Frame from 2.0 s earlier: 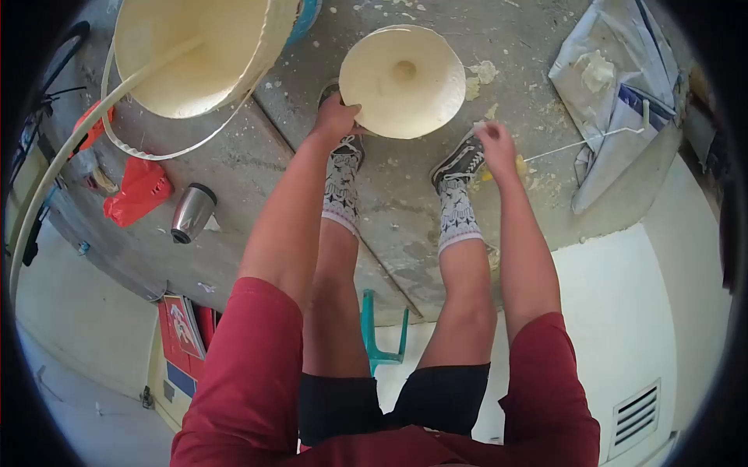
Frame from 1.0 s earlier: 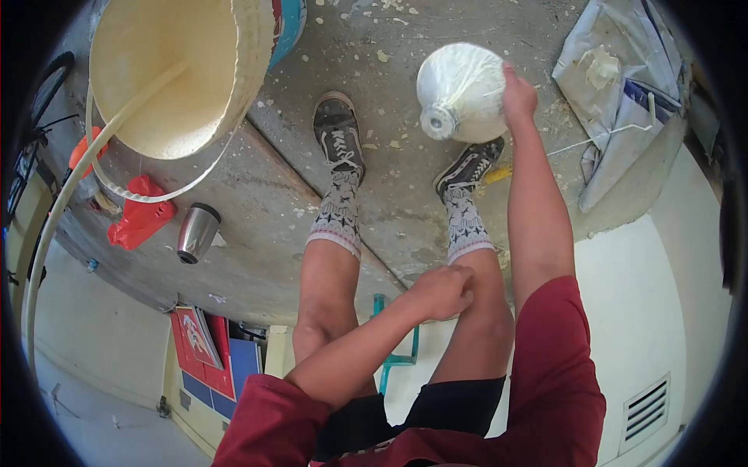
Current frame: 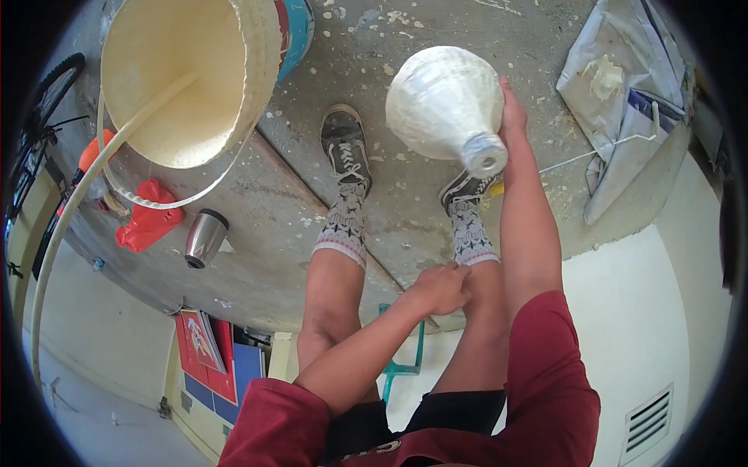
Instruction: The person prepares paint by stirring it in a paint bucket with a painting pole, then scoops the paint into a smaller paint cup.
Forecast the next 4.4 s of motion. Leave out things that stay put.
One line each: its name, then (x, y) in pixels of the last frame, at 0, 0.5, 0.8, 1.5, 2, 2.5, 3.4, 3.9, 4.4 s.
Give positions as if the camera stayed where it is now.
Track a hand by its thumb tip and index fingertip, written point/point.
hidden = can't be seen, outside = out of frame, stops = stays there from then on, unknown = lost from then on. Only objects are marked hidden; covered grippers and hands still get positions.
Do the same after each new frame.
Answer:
funnel-shaped paint cup: (446, 105) (480, 76) (462, 76) (471, 47) (468, 48) (468, 60) (410, 53) stops
left hand: (464, 292)/(463, 271) (468, 293)/(470, 268) (465, 291)/(466, 270) (465, 282)/(467, 262) (467, 280)/(470, 259) (466, 279)/(469, 258) (464, 278)/(471, 258) (458, 273)/(464, 251) (445, 261)/(451, 240)
right hand: (506, 75)/(486, 92) (482, 152)/(487, 150) (456, 136)/(459, 137) (497, 66)/(505, 65) (538, 48)/(513, 50) (521, 57)/(506, 70) (417, 112)/(413, 106) (426, 118)/(420, 109) (423, 125)/(417, 105)

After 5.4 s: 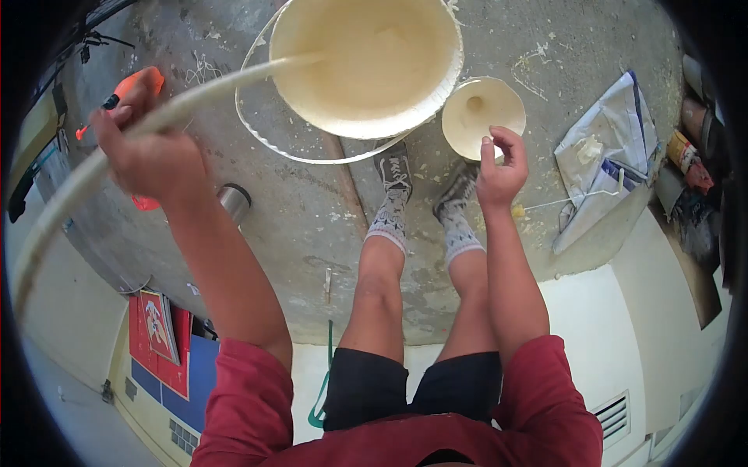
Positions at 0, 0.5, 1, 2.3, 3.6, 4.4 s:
long white painting pole: (134, 134) (154, 165) (179, 182) (250, 225) (186, 187) (203, 205)
left hand: (97, 107)/(116, 102) (135, 132)/(167, 167) (201, 146)/(222, 170) (245, 265)/(253, 262) (101, 307)/(142, 337) (98, 298)/(134, 332)
right hand: (487, 140)/(493, 132) (487, 169)/(491, 165) (472, 168)/(475, 164) (261, 182)/(277, 179) (233, 143)/(253, 143) (240, 165)/(257, 161)

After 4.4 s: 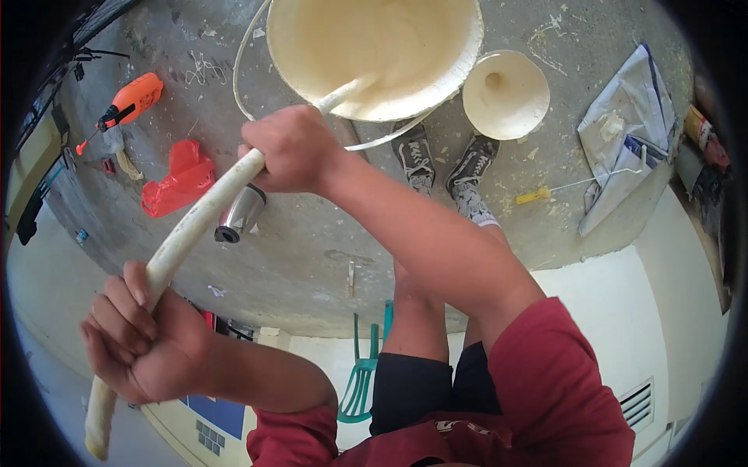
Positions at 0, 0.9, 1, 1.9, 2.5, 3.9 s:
long white painting pole: (210, 208) (207, 209) (217, 192) (186, 177) (186, 158) (198, 137)
left hand: (85, 332)/(131, 365) (125, 360)/(160, 377) (156, 353)/(191, 368) (95, 310)/(118, 335) (91, 260)/(98, 274) (112, 217)/(112, 222)
right hand: (241, 159)/(261, 153) (232, 152)/(251, 144) (230, 138)/(247, 127) (438, 58)/(442, 58) outside (435, 61)/(438, 58)

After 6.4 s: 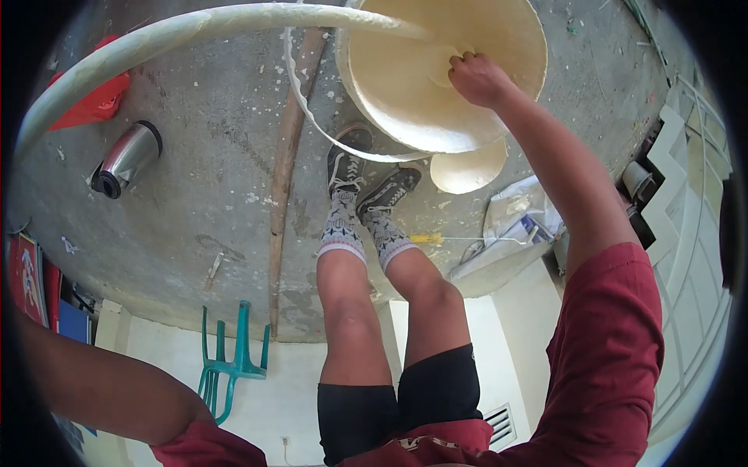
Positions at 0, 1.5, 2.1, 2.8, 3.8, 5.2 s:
long white painting pole: hidden (136, 106) (146, 124) (192, 73) stops
paint-covered scoop with handle: hidden hidden (440, 68) (549, 155) (505, 184) (477, 156)

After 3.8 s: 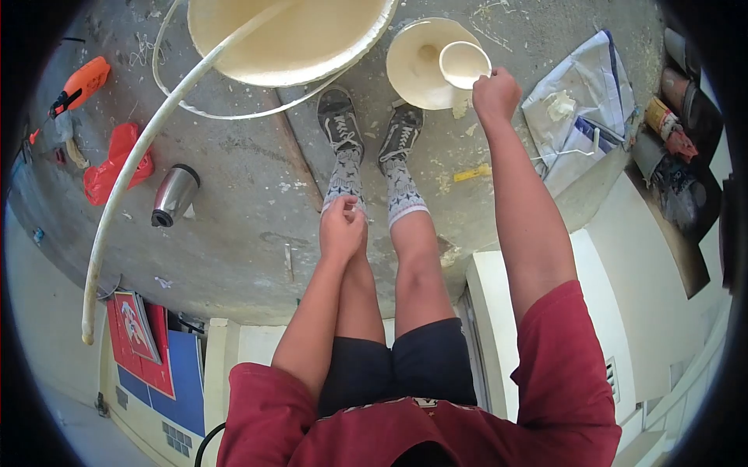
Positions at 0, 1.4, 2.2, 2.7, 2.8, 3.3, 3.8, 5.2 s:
paint-covered scoop with handle: (464, 67) (437, 57) (437, 62) (439, 66) (442, 73) (444, 92) (444, 90) (452, 86)
left hand: (359, 210)/(354, 201) (384, 141)/(371, 130) (413, 108)/(397, 92) (405, 115)/(396, 103) (407, 121)/(399, 109) (422, 104)/(416, 93) (426, 94)/(420, 90) (431, 81)/(424, 77)
right hand: (487, 78)/(489, 73) (455, 53)/(453, 51) (463, 65)/(468, 69) (463, 66)/(459, 59) (464, 72)/(462, 59) (466, 99)/(464, 83) (465, 99)/(465, 83) (477, 88)/(475, 83)

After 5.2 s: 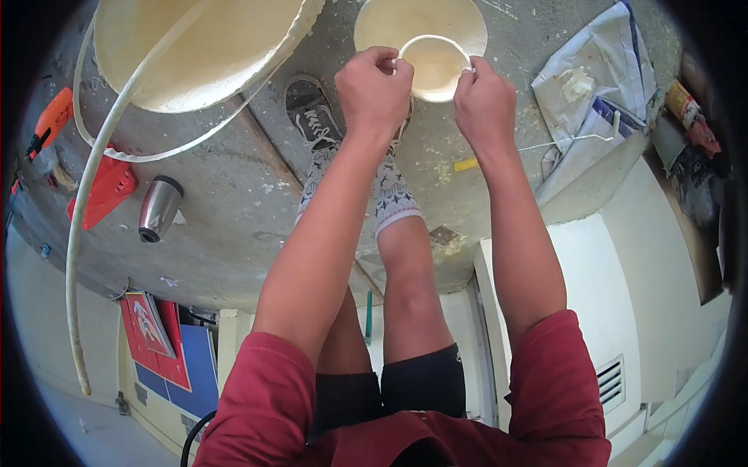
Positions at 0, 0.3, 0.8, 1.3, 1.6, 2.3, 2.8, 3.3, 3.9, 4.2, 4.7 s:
paint-covered scoop with handle: (434, 68) (439, 69) (447, 80) (446, 61) (448, 70) (455, 83) (449, 85) (434, 85) (434, 83) (439, 79) (429, 51)
left hand: (401, 64)/(393, 58) (400, 65)/(394, 62) (395, 157)/(393, 150) (408, 167)/(402, 155) (426, 136)/(404, 110) (444, 114)/(399, 57) (447, 125)/(403, 76) (445, 127)/(393, 94) (449, 122)/(397, 104) (451, 118)/(400, 103) (437, 83)/(398, 87)
right hand: (469, 69)/(467, 61) (478, 68)/(477, 68) (478, 60)/(482, 62) (479, 61)/(485, 63) (483, 83)/(480, 79) (491, 98)/(484, 92) (488, 80)/(484, 89) (463, 56)/(468, 65) (454, 42)/(462, 51) (464, 35)/(470, 57) (496, 38)/(493, 51)

